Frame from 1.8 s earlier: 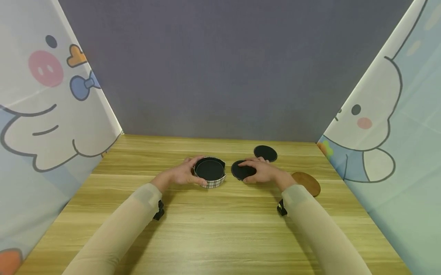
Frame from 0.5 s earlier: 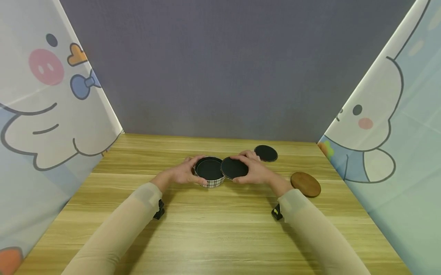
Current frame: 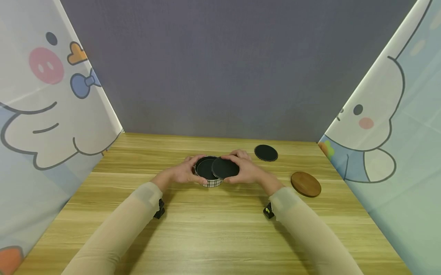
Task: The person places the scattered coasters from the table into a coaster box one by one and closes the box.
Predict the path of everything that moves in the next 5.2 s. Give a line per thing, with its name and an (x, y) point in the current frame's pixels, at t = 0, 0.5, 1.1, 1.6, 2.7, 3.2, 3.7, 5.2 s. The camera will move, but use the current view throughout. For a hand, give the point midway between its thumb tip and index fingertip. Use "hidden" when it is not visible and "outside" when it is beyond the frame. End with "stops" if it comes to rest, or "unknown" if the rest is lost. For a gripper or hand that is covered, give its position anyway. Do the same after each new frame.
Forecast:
black round coaster: (225, 168) (218, 167) (210, 167) stops
black round coaster: (266, 153) (266, 153) (266, 153) (266, 153) (266, 153) (265, 152) (266, 152) (259, 167)
right hand: (222, 170) (214, 170) (207, 171) (208, 172) (238, 163) (255, 156) (261, 154) (255, 173)

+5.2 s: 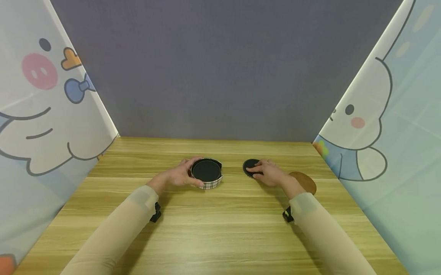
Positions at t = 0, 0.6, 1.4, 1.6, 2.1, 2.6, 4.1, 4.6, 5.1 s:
black round coaster: (254, 168) (253, 170) (253, 173) (252, 173) (248, 171) (238, 166) (205, 169) stops
right hand: (250, 174) (248, 176) (249, 176) (249, 177) (244, 173) (234, 168) (199, 173) (202, 173) (204, 173)

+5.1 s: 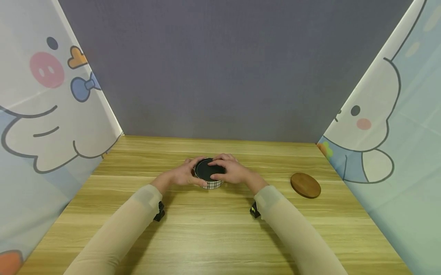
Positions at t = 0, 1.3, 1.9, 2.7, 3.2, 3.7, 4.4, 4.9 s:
round wooden lid: (305, 185) (305, 185) (305, 185) (303, 183) (290, 177) (271, 172) (239, 168) (222, 169)
right hand: (208, 173) (245, 174) (286, 180) (304, 186) (290, 179) (270, 173) (235, 170) (218, 171)

